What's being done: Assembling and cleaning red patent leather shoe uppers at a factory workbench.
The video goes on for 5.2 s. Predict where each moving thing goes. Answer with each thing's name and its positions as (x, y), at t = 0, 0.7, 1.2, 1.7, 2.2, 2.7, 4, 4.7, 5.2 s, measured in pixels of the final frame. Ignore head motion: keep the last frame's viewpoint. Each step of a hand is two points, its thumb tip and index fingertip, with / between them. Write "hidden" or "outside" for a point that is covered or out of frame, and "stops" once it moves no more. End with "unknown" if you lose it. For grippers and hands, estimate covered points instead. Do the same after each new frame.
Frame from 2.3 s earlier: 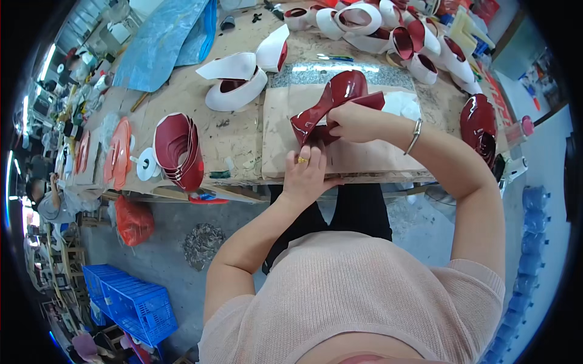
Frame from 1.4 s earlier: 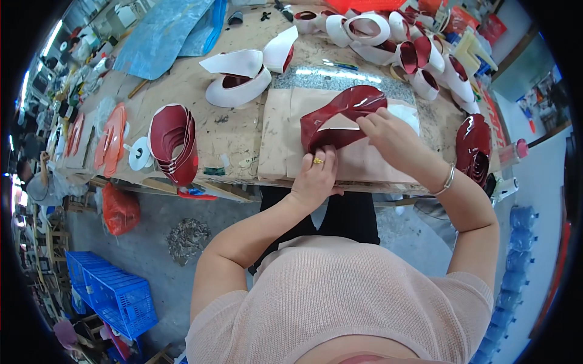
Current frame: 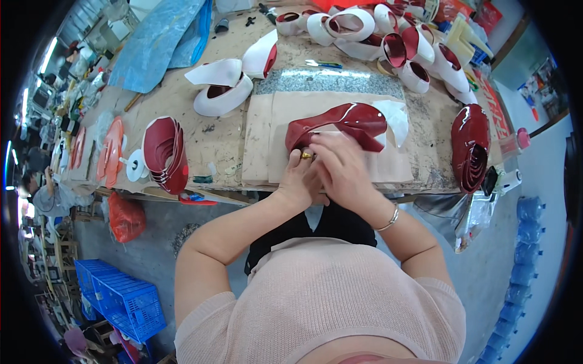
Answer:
red patent leather shoe upper: (335, 126) (316, 116) (324, 108) (329, 125) (327, 129) (321, 120) (309, 120) (316, 147) (315, 153)
left hand: (322, 198)/(326, 157) (280, 164)/(279, 153) (321, 143)/(320, 125) (321, 165)/(322, 141) (325, 158)/(328, 140) (318, 148)/(322, 127) (323, 159)/(322, 135) (305, 130)/(299, 121) (302, 139)/(299, 133)
right hand: (317, 167)/(317, 144) (281, 177)/(292, 143) (341, 110)/(316, 109) (350, 88)/(334, 93) (350, 106)/(332, 107) (331, 126)/(323, 126) (341, 155)/(341, 147) (324, 126)/(327, 120) (331, 136)/(329, 130)

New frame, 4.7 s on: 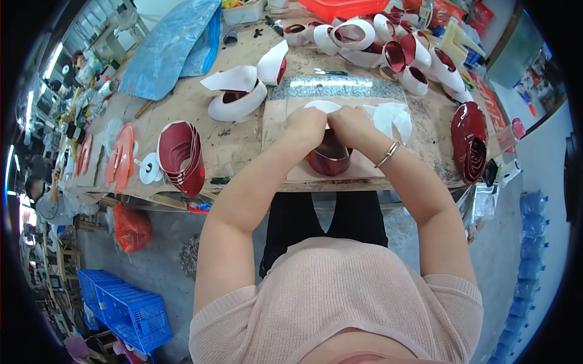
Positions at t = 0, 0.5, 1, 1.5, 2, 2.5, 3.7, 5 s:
red patent leather shoe upper: (328, 148) (327, 154) (339, 155) (323, 153) (327, 151) (326, 153) (330, 149) (335, 150)
left hand: (317, 133)/(311, 124) (315, 141)/(312, 135) (330, 144)/(327, 133) (332, 188)/(314, 164) (340, 192)/(311, 149) (315, 168)/(316, 159) (314, 165)/(319, 144) (320, 155)/(330, 139)
right hand: (334, 129)/(337, 123) (342, 138)/(340, 132) (321, 137)/(320, 127) (313, 136)/(314, 126) (315, 137)/(318, 126) (328, 142)/(326, 128) (328, 133)/(333, 128) (339, 133)/(341, 122)

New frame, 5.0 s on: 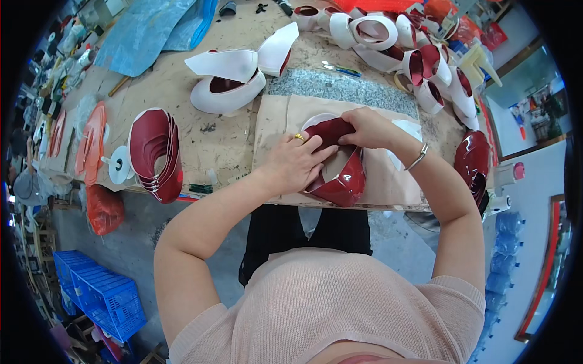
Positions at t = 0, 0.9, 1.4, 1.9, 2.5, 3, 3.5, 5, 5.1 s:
red patent leather shoe upper: (335, 162) (340, 164) (345, 161) (342, 161) (338, 161) (341, 163) (308, 120) (301, 152) (298, 153)
left hand: (319, 166)/(333, 150) (331, 164)/(343, 145) (331, 162)/(343, 141) (344, 127)/(342, 96) (321, 166)/(332, 150) (336, 161)/(344, 138) (273, 134)/(285, 112) (296, 196)/(301, 181) (290, 195)/(296, 181)
right hand: (342, 142)/(345, 129) (352, 144)/(349, 121) (366, 151)/(372, 129) (366, 152)/(374, 135) (365, 140)/(375, 125) (355, 142)/(359, 130) (326, 186)/(329, 170) (334, 188)/(338, 160) (338, 187)/(342, 160)

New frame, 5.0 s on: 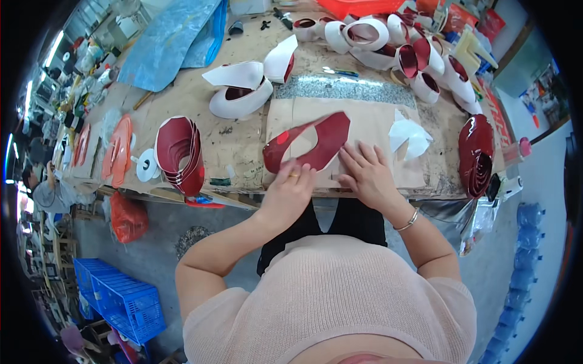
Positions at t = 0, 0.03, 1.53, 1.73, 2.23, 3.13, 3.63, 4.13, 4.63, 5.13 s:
red patent leather shoe upper: (308, 144) (305, 144) (177, 139) stops
white-backed red shoe upper: (281, 60) (281, 60) (305, 42) (327, 26) (335, 131) stops
white-backed red shoe upper: (239, 89) (239, 89) (244, 65) (231, 84) stops
bunch of white reinforcement pieces: (408, 136) (408, 136) (408, 136) (408, 136) (408, 136) (399, 157) (391, 173) (409, 145) (399, 125) (399, 125)
single white reinforcement piece: hidden hidden hidden hidden hidden hidden hidden (370, 142) (350, 187) (371, 178)
left hand: (306, 184)/(310, 170) (301, 183)/(305, 170) (251, 85)/(243, 59) (262, 97)/(240, 56) (318, 125)/(298, 99) (389, 134)/(383, 131) (384, 148)/(386, 150) (333, 141)/(339, 141) (347, 165)/(349, 164) (342, 158)/(339, 130)
right hand: (342, 177)/(344, 151) (345, 176)/(347, 151) (312, 33)/(311, 32) (335, 10)/(327, 12) (422, 107)/(424, 108) (393, 140)/(394, 127) (394, 163)/(392, 146) (420, 135)/(415, 122) (369, 174)/(371, 154) (384, 173)/(382, 165)

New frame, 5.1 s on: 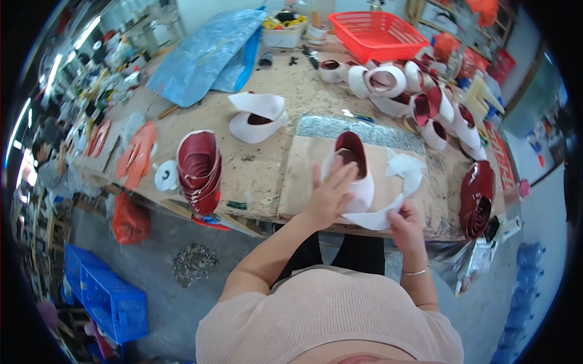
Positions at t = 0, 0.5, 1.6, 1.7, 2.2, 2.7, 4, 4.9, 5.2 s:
white-backed red shoe upper: (349, 171) (345, 170) (345, 170) (345, 170) (348, 190) (350, 197) (317, 148) (334, 167) (331, 174)
single white reinforcement piece: (375, 217) (353, 200) (352, 196) (352, 196) (343, 213) hidden hidden hidden hidden
left hand: (351, 198)/(350, 172) (342, 208)/(339, 196) (353, 242)/(360, 202) (352, 240)/(356, 201) (312, 219)/(315, 205) (341, 211)/(339, 195) (323, 174)/(330, 172) (314, 178)/(322, 178) (294, 154)/(314, 147)
right hand: (387, 214)/(386, 206) (362, 199)/(368, 189) (371, 201)/(377, 183) (359, 211)/(363, 191) (361, 221)/(363, 215) (363, 165)/(353, 167) (354, 172)/(352, 164) (349, 163)/(338, 163) (350, 176)/(338, 166)

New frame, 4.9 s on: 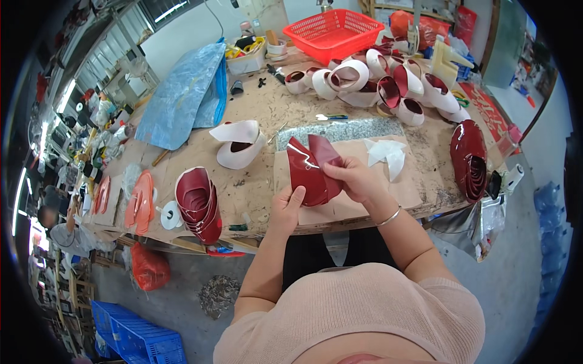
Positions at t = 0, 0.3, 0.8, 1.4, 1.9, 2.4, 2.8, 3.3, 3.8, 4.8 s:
white-backed red shoe upper: (314, 170) (312, 177) (301, 183) (287, 168) (330, 157) (322, 151) (334, 165) (321, 162) stops
left hand: (299, 186)/(307, 184) (274, 168)/(291, 157) (266, 162)/(281, 152) (250, 162)/(268, 148) (334, 189)/(331, 172) (317, 190)/(324, 174) (329, 207)/(328, 204) (324, 193)/(317, 194) (327, 195)/(317, 194) (320, 198)/(315, 188)
right hand: (326, 163)/(318, 166) (328, 174)/(316, 168) (333, 210)/(329, 201) (306, 177)/(301, 165) (326, 138)/(317, 131) (337, 191)/(335, 187) (351, 213)/(346, 203) (338, 193)/(341, 185) (338, 191)/(340, 184) (328, 214)/(329, 195)

